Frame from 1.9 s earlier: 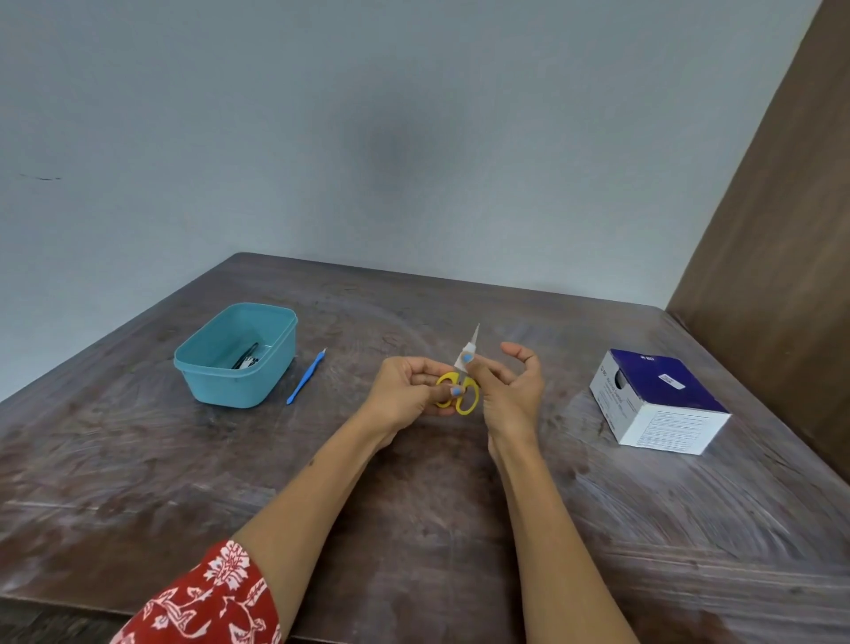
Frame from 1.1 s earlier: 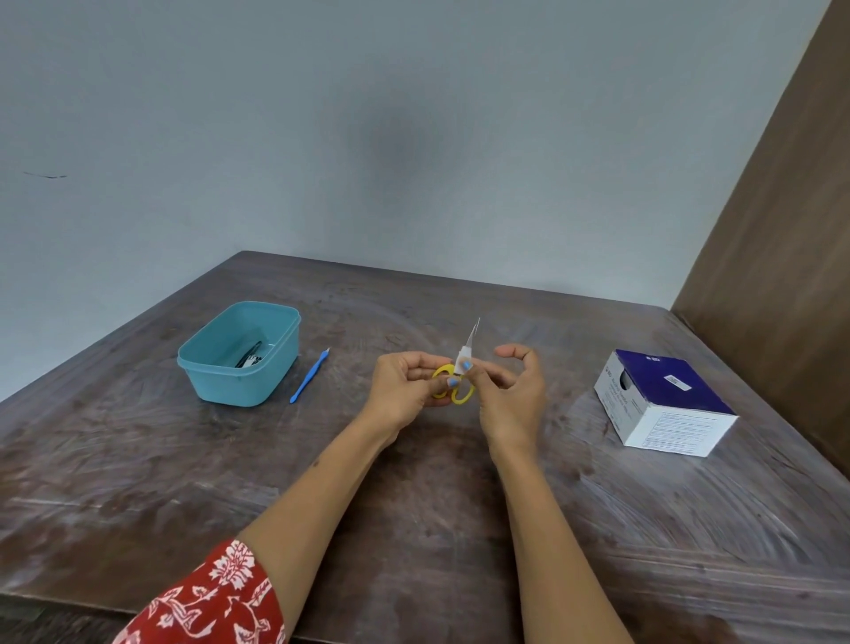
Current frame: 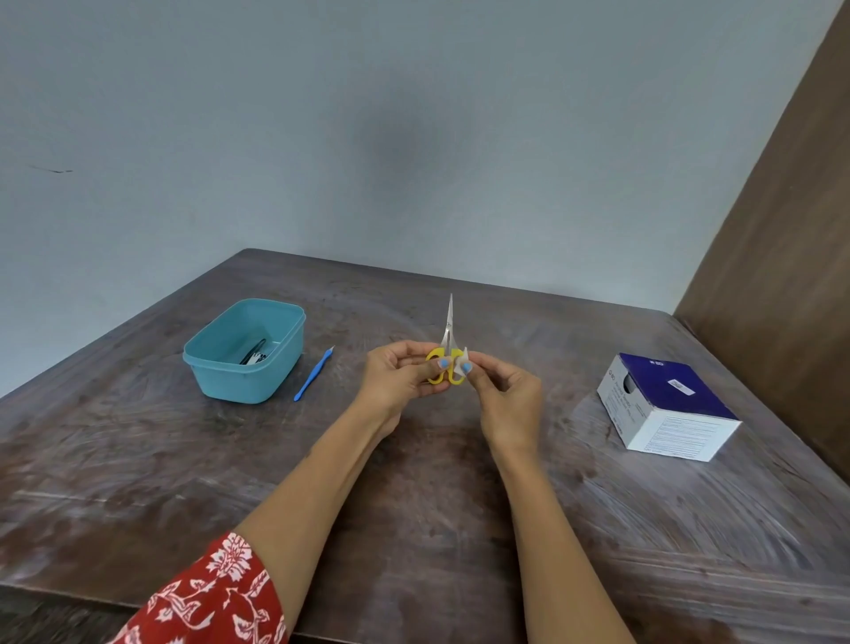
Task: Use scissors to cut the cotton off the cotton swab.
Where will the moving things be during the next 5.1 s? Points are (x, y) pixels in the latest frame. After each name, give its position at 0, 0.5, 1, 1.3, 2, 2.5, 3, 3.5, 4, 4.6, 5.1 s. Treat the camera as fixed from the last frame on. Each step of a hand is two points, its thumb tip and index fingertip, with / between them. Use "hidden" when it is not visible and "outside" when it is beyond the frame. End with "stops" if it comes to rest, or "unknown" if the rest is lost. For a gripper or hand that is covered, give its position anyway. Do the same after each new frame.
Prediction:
small yellow-handled scissors: (448, 347) (443, 353) (451, 376) (457, 375) (461, 357) (459, 361) (458, 363) (467, 380) (467, 378) (467, 385) (460, 375)
small white cotton swab pad: (462, 361) (472, 357) (477, 355) (485, 357) (488, 354) (469, 356) (461, 361) (477, 357) (481, 356) (491, 356) (484, 354)
left hand: (446, 363)/(443, 354) (447, 365)/(437, 357) (436, 380)/(437, 370) (440, 386)/(442, 377) (450, 382)/(449, 377) (453, 384)/(450, 377) (453, 391)/(451, 384) (461, 406)/(460, 401) (463, 406)/(461, 399) (457, 406)/(453, 398) (450, 397)/(447, 392)
right hand: (464, 363)/(464, 353) (469, 362)/(469, 356) (482, 360)/(478, 351) (492, 359)/(487, 350) (484, 361)/(489, 354) (474, 363)/(471, 354) (467, 366)/(464, 359) (483, 364)/(481, 359) (486, 363)/(485, 358) (499, 361)/(496, 359) (497, 355)/(485, 346)

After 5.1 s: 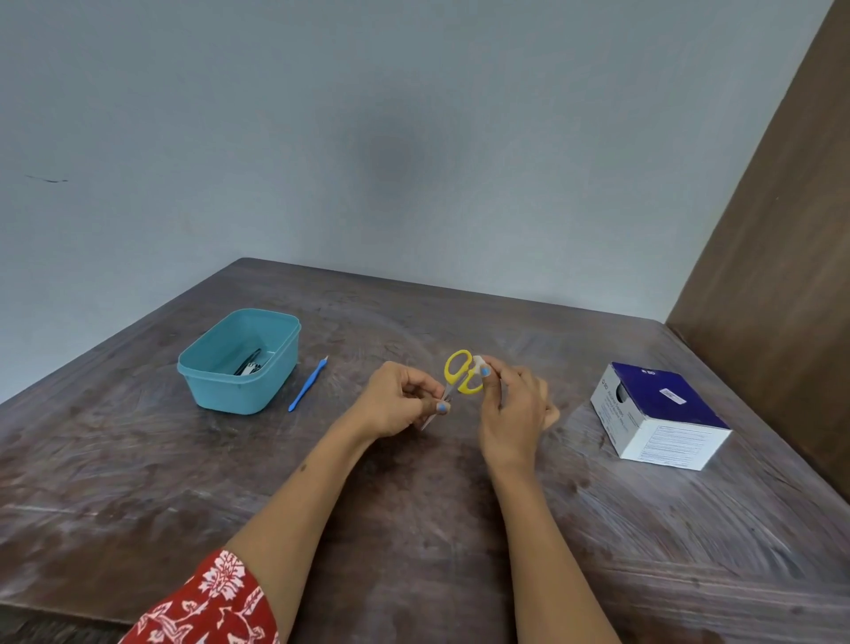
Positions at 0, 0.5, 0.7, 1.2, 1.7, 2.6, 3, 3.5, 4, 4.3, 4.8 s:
small yellow-handled scissors: (454, 385) (452, 378) (449, 374) (448, 367) (454, 373) (457, 372) (456, 376) (455, 380) (452, 371) (451, 372) (457, 379)
small white cotton swab pad: (478, 364) (478, 361) (471, 365) (467, 363) (475, 361) (480, 360) (463, 368) (462, 371) (446, 385) (447, 386) (453, 376)
right hand: (491, 365)/(479, 356) (482, 363)/(487, 346) (471, 368)/(471, 361) (468, 363)/(465, 362) (473, 363)/(477, 358) (482, 365)/(478, 360) (471, 375)/(463, 362) (475, 383)/(463, 366) (452, 388)/(449, 377) (450, 392)/(450, 382) (468, 377)/(465, 369)

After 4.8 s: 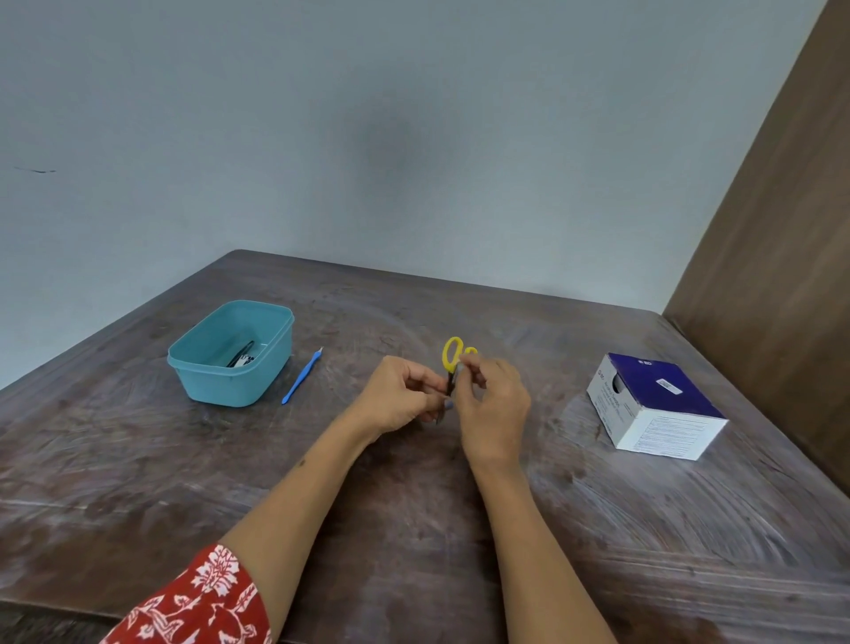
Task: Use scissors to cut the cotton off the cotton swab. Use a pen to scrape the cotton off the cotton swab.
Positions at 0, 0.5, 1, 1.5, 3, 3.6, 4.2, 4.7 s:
small yellow-handled scissors: (453, 370) (461, 381) (456, 380) (453, 361) (313, 299) (278, 328) (247, 354) (247, 354)
blue pen-like tool: (303, 376) (303, 376) (303, 376) (303, 376) (303, 376) (303, 376) (354, 367) (397, 359)
small white cotton swab pad: (448, 367) (454, 357) (460, 347) (450, 370) (416, 393) (419, 394) (429, 379) (447, 368)
left hand: (442, 405)/(445, 394) (443, 408)/(454, 403) (441, 405)/(454, 396) (436, 392)/(442, 381) (308, 315)/(317, 317) (247, 342)/(233, 337) (313, 372)/(323, 368) (378, 370)/(389, 357)
right hand: (464, 368)/(460, 360) (474, 364)/(469, 356) (469, 362)/(463, 349) (459, 377)/(453, 368) (426, 405)/(415, 395) (429, 404)/(419, 397) (436, 386)/(427, 378) (452, 367)/(451, 354)

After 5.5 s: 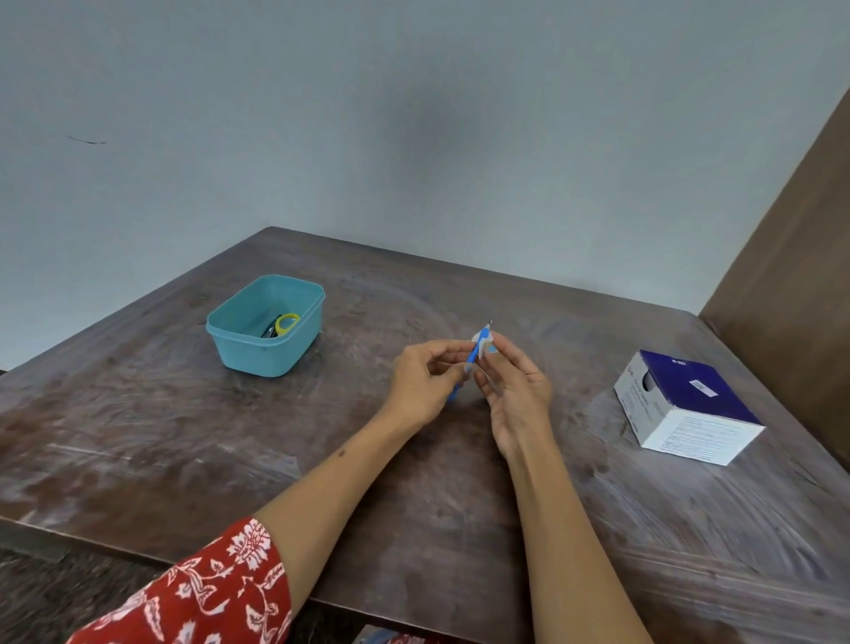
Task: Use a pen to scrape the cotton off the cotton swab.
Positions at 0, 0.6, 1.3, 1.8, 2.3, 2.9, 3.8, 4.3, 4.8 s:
blue pen-like tool: (469, 363) (479, 363) (482, 371) (479, 372) (481, 372) (477, 370) (488, 345) (479, 353) (468, 363)
small white cotton swab pad: (483, 341) (489, 338) (494, 339) (494, 341) (499, 340) (488, 344) (486, 346) (478, 352) (465, 363)
left hand: (464, 367)/(474, 344) (475, 383)/(478, 359) (480, 389)/(481, 365) (475, 392)/(482, 370) (477, 392)/(483, 372) (476, 389)/(482, 367) (468, 386)/(474, 374) (464, 392)/(471, 378) (475, 355)/(475, 342)
right hand: (482, 350)/(489, 335) (483, 342)/(509, 327) (490, 340)/(530, 328) (491, 342)/(530, 335) (498, 340)/(540, 332) (486, 345)/(526, 336) (483, 345)/(522, 339) (474, 351)/(513, 345) (458, 363)/(497, 350)

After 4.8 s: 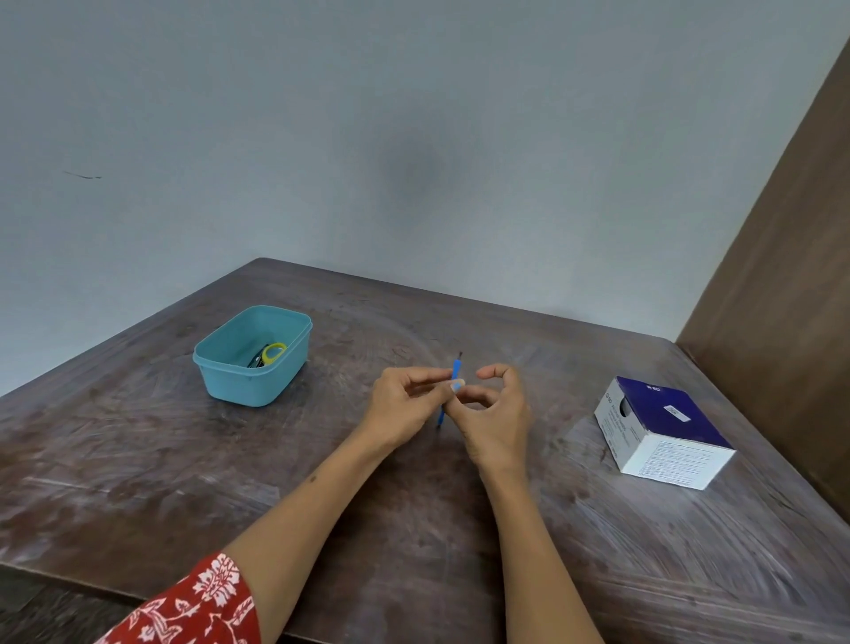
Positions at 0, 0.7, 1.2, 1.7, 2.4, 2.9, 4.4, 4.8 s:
blue pen-like tool: (450, 390) (431, 376) (421, 375) (427, 373) (433, 373) (433, 370) (460, 406) (443, 386)
small white cotton swab pad: (448, 390) (430, 405) (424, 413) (429, 397) (429, 407) (437, 398) (479, 366) (506, 372)
left hand: (457, 383)/(457, 370) (430, 361)/(436, 359) (420, 351)/(426, 352) (428, 358)/(433, 357) (436, 373)/(438, 366) (436, 372)/(437, 369) (464, 413)/(467, 409) (449, 393)/(449, 391)
right hand: (441, 390)/(478, 378) (425, 402)/(457, 385) (417, 410)/(449, 390) (424, 399)/(455, 379) (425, 406)/(455, 387) (432, 398)/(466, 382) (476, 369)/(519, 367) (503, 375)/(540, 379)

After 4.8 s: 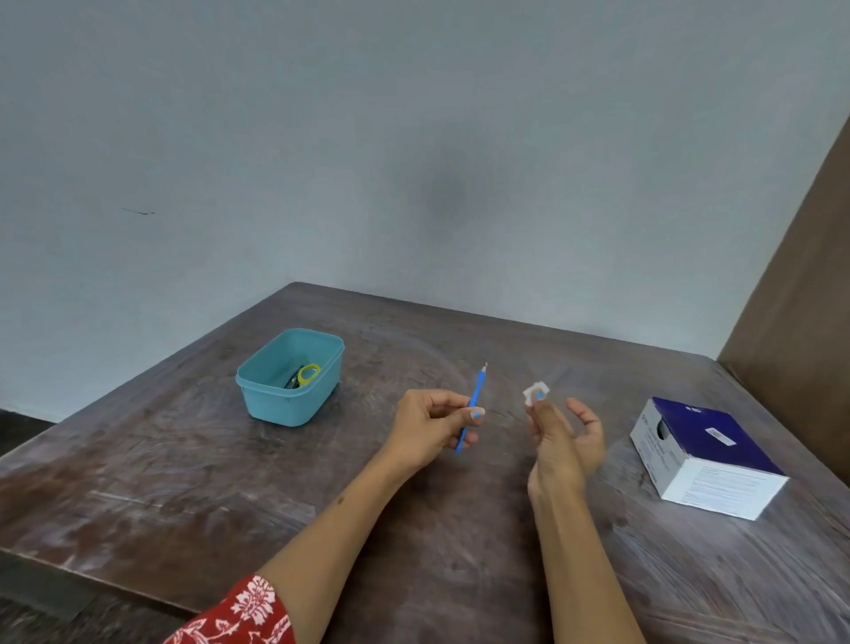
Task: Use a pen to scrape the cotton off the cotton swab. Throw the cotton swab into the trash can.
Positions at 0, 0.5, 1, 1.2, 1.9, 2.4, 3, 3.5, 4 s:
blue pen-like tool: (471, 406) (318, 323) hidden hidden hidden hidden hidden hidden hidden
small white cotton swab pad: (535, 393) (508, 396) (501, 396) (500, 395) (561, 417) outside outside outside hidden
left hand: (478, 414)/(478, 412) (321, 336)/(315, 332) (294, 360)/(295, 360) (295, 364)/(292, 365) (521, 413)/(531, 391) outside outside outside outside
right hand: (532, 396)/(570, 400) (510, 398)/(531, 396) (503, 401)/(519, 396) (502, 401)/(516, 395) (560, 426)/(569, 411) outside outside outside outside

